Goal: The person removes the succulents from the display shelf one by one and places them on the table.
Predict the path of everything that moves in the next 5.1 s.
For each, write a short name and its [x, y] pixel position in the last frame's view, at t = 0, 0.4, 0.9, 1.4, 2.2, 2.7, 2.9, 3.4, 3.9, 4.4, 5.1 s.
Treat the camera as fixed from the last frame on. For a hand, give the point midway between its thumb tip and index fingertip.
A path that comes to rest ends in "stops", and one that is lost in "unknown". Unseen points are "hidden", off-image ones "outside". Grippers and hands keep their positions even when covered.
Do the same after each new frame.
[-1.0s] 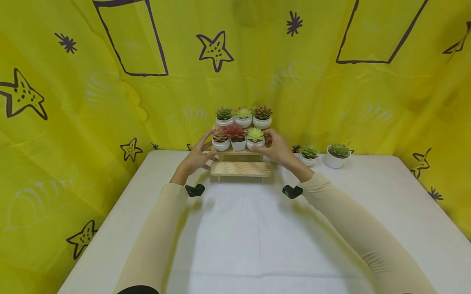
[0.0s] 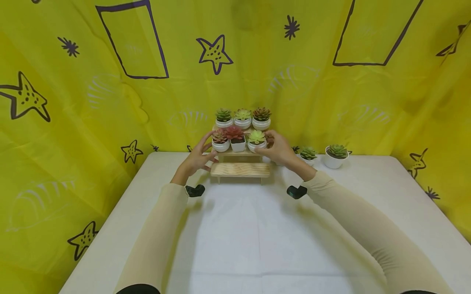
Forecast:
light green succulent in round white pot: [257, 141] [262, 140] [270, 137] [274, 138] [284, 154] [286, 163] [285, 167] [283, 174] stops
right hand: [263, 142] [268, 141] [276, 139] [280, 140] [291, 156] [293, 165] [292, 169] [290, 175] stops

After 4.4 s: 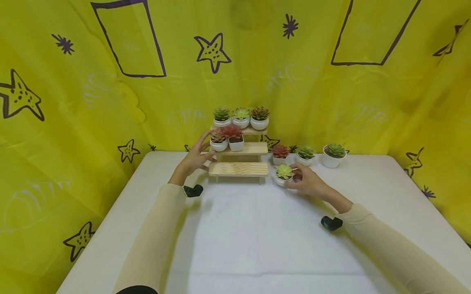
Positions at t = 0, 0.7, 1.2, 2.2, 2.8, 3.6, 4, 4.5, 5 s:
right hand: [290, 176] [290, 176] [292, 171] [286, 153] [261, 145] [244, 138] stops

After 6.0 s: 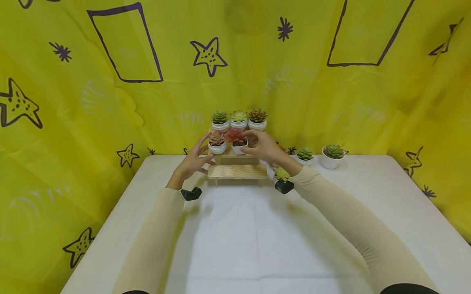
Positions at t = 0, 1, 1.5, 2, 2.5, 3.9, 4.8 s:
red succulent in square white pot: [238, 140] [259, 145] [288, 150] [301, 154] [307, 165] [309, 173] [309, 173]
right hand: [245, 143] [266, 148] [295, 152] [309, 157] [315, 168] [317, 175] [317, 175]

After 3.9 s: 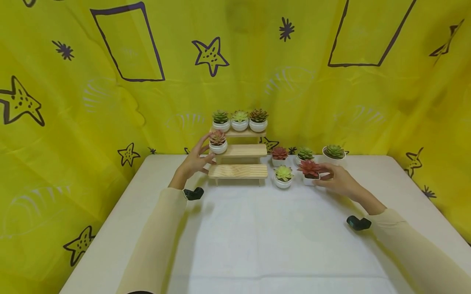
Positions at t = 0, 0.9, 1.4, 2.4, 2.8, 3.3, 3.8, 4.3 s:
right hand: [317, 175] [317, 175] [320, 168] [283, 152] [259, 149] [235, 147] [224, 144] [222, 144]

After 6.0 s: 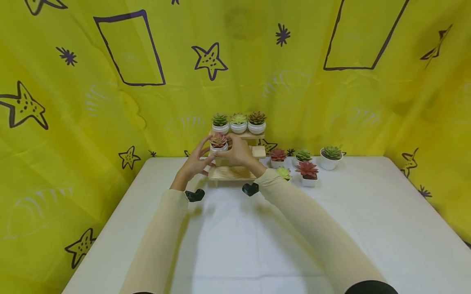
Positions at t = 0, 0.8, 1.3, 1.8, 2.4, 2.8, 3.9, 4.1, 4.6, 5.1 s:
pink succulent in round white pot: [219, 145] [229, 143] [245, 145] [278, 146] [307, 146] [323, 152] [334, 171] stops
right hand: [223, 147] [233, 145] [250, 146] [283, 146] [313, 147] [328, 153] [339, 172] [342, 173] stops

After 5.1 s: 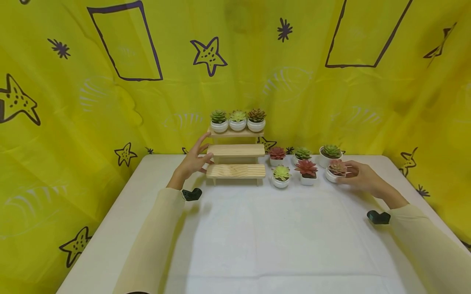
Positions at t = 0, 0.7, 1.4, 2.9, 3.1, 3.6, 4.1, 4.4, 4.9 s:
right hand: [341, 173] [341, 172] [345, 156] [290, 125] [283, 123] [271, 122] [265, 120] stops

